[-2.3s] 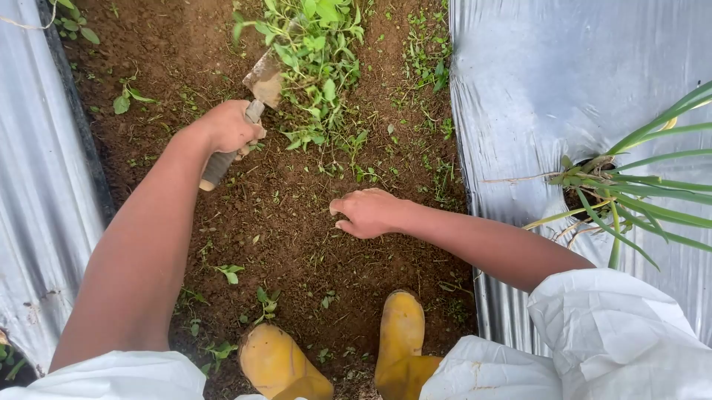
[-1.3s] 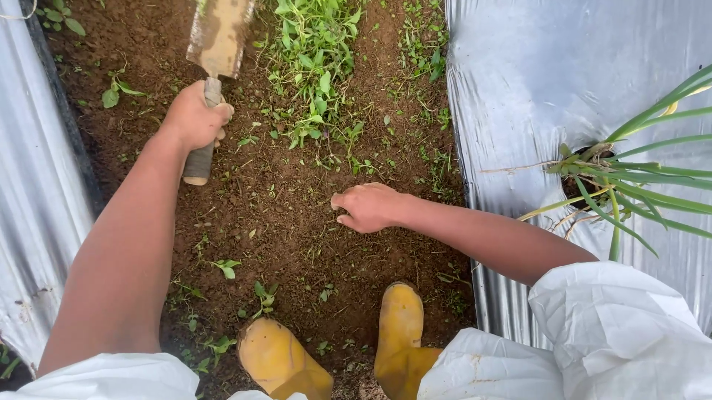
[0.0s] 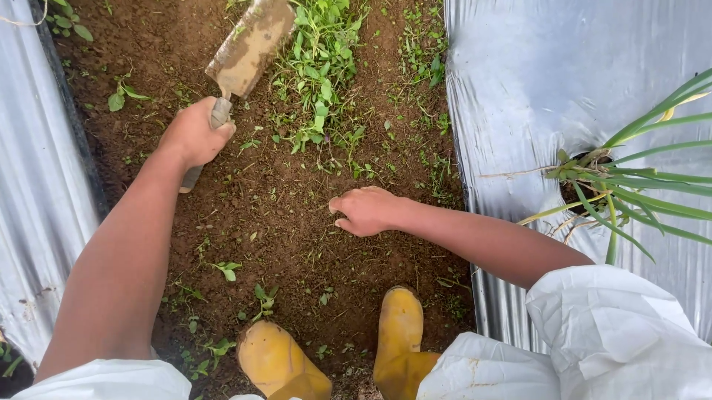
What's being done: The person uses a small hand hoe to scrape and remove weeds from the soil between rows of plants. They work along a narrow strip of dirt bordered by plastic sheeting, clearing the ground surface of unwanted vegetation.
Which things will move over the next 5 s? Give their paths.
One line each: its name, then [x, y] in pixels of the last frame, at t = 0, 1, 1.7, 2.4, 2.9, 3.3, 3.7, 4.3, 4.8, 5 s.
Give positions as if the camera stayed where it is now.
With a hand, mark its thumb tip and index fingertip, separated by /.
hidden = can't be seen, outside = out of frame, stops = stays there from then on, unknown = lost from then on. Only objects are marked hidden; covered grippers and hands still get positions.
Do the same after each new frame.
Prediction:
small hand hoe with flat metal blade: [233, 82] [179, 54] [240, 96] [217, 56] [240, 84] [256, 89] [253, 73] [262, 90] [258, 86] [260, 57]
left hand: [229, 127]/[223, 121] [205, 96]/[199, 94] [235, 138]/[229, 128] [231, 98]/[222, 93] [233, 123]/[224, 113] [249, 131]/[241, 123] [245, 115]/[239, 108] [250, 130]/[247, 118] [255, 125]/[243, 118] [288, 87]/[283, 97]
right hand: [338, 223]/[334, 213] [340, 225]/[336, 213] [344, 225]/[341, 214] [339, 226]/[335, 215] [339, 225]/[336, 215] [341, 224]/[338, 213] [340, 224]/[336, 214] [338, 226]/[335, 216] [337, 219]/[332, 208] [323, 167]/[319, 150]

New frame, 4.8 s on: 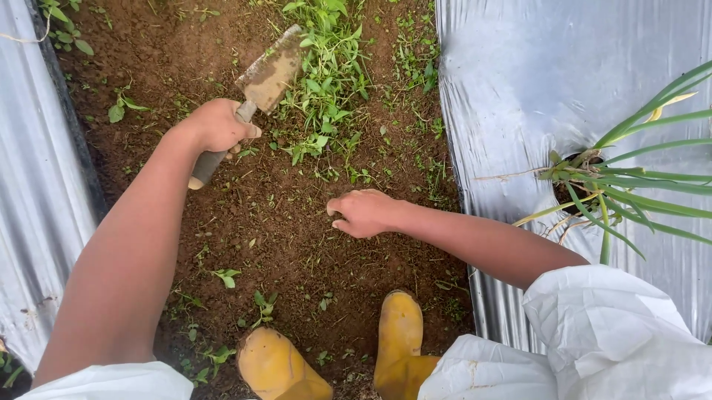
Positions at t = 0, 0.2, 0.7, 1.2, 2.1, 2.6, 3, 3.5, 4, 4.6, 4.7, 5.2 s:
small hand hoe with flat metal blade: [256, 96] [257, 68] [387, 71] [366, 109] [365, 87] [368, 71] [356, 92] [360, 100] [353, 104] [357, 97] [341, 112] [316, 86]
pile of loose green weeds: [326, 80] [326, 80] [326, 80] [316, 85] [306, 96] [291, 125] [292, 133] [292, 133] [292, 133] [292, 133] [289, 141] [288, 144]
left hand: [253, 134]/[242, 128] [285, 96]/[281, 106] [311, 126]/[315, 127] [189, 85]/[192, 84] [193, 88]/[191, 81] [194, 83]/[177, 64] [196, 87]/[173, 61] [193, 88]/[178, 63] [189, 83]/[177, 62] [182, 79]/[167, 54] [182, 81]/[167, 56] [175, 76]/[151, 46]
right hand: [336, 225]/[331, 214] [321, 174]/[317, 157] [389, 124]/[392, 108] [377, 145]/[386, 137] [379, 130]/[384, 118] [378, 112]/[384, 106] [376, 130]/[376, 125] [389, 138]/[386, 138] [373, 149]/[372, 145] [376, 141]/[372, 137] [379, 148]/[372, 142] [348, 120]/[343, 119]

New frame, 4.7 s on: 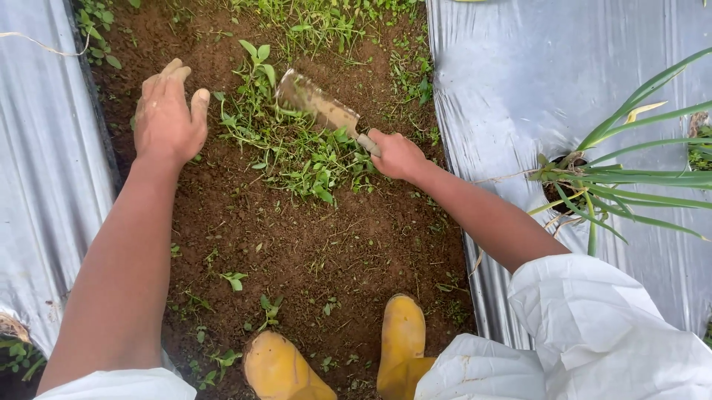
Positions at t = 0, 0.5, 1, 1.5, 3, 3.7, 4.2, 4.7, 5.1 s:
small hand hoe with flat metal blade: [344, 123] [321, 99] [337, 119] [335, 150] [362, 112] [357, 118] [362, 130] [368, 154] [397, 132]
pile of loose green weeds: [298, 147] [296, 150] [296, 168] [295, 177] [298, 184] stops
left hand: [200, 93]/[186, 71] [194, 87]/[173, 61] [187, 82]/[179, 58] [192, 91]/[192, 78] [173, 75]/[151, 52] [175, 82]/[155, 53] [177, 84]/[161, 59] [177, 86]/[180, 85] [168, 83]/[172, 89]
right hand: [380, 157]/[373, 152] [350, 131]/[346, 130] [375, 142]/[369, 140] [373, 174]/[371, 171] [381, 148]/[381, 144] [378, 157]/[380, 150] [380, 168]/[378, 163] [384, 188]/[382, 190] [396, 160]/[400, 166]

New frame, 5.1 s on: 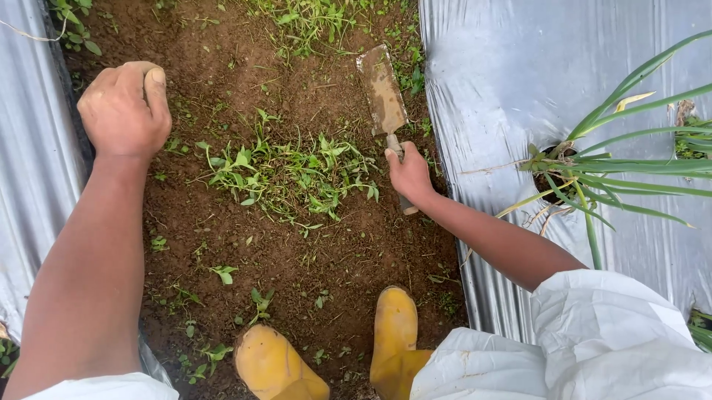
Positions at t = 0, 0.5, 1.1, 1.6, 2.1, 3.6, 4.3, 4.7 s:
small hand hoe with flat metal blade: [389, 122] [392, 132] [371, 140] [339, 170] [325, 146] [366, 145] [331, 214] [380, 168]
pile of loose green weeds: [289, 176] [289, 176] [289, 176] [288, 184] [286, 199] [290, 222] [285, 239] [287, 237]
left hand: [152, 70]/[156, 78] [158, 70]/[161, 75] [155, 68]/[152, 70] [160, 64]/[132, 44] [146, 66]/[114, 40] [150, 72]/[155, 72] [165, 82]/[159, 77] [163, 80]/[156, 73]
right hand: [389, 151]/[393, 157] [390, 167]/[393, 169] [371, 180]/[376, 182] [366, 209]/[365, 209] [352, 181]/[348, 179] [373, 180]/[375, 179] [362, 245]/[359, 239] [386, 209]/[388, 205]

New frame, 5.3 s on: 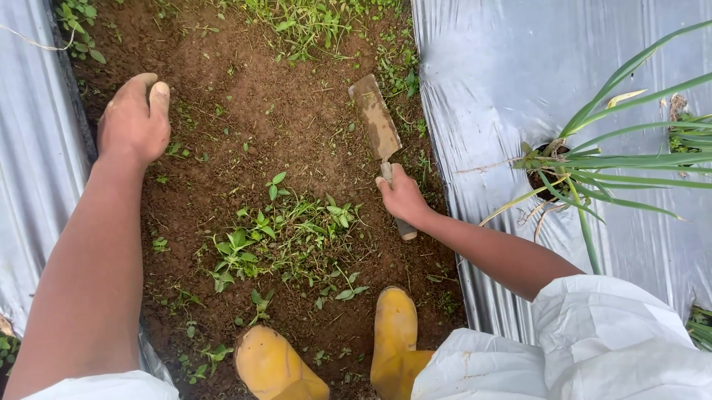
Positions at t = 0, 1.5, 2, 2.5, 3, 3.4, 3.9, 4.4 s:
small hand hoe with flat metal blade: [385, 150] [338, 215] [311, 209] [308, 190] [305, 197] [310, 184] [309, 187] [307, 210]
pile of loose green weeds: [285, 239] [281, 245] [276, 257] stops
right hand: [378, 180]/[383, 182] [361, 247]/[363, 245] [343, 228]/[341, 229] [340, 213]/[338, 207] [333, 223]/[332, 217] [337, 213]/[333, 205] [341, 208]/[336, 203] [343, 227]/[339, 223]

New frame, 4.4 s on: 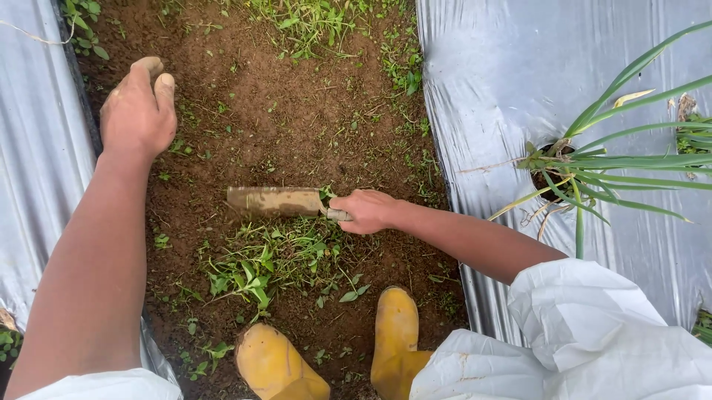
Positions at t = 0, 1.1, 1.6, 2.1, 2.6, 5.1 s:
small hand hoe with flat metal blade: [309, 204] [376, 126] [362, 127] [359, 109] [373, 85] [367, 92]
pile of loose green weeds: [277, 258] [277, 258] [273, 252] [268, 262] [275, 275] hidden
left hand: [164, 76]/[157, 64] [283, 139]/[265, 115] [343, 273]/[348, 229] [297, 268]/[282, 238] [306, 279]/[286, 225] unknown
right hand: [346, 222]/[342, 218] [375, 158]/[376, 158] [370, 162]/[374, 148] [370, 142]/[374, 137] [387, 118]/[390, 116] [378, 128]/[381, 110]

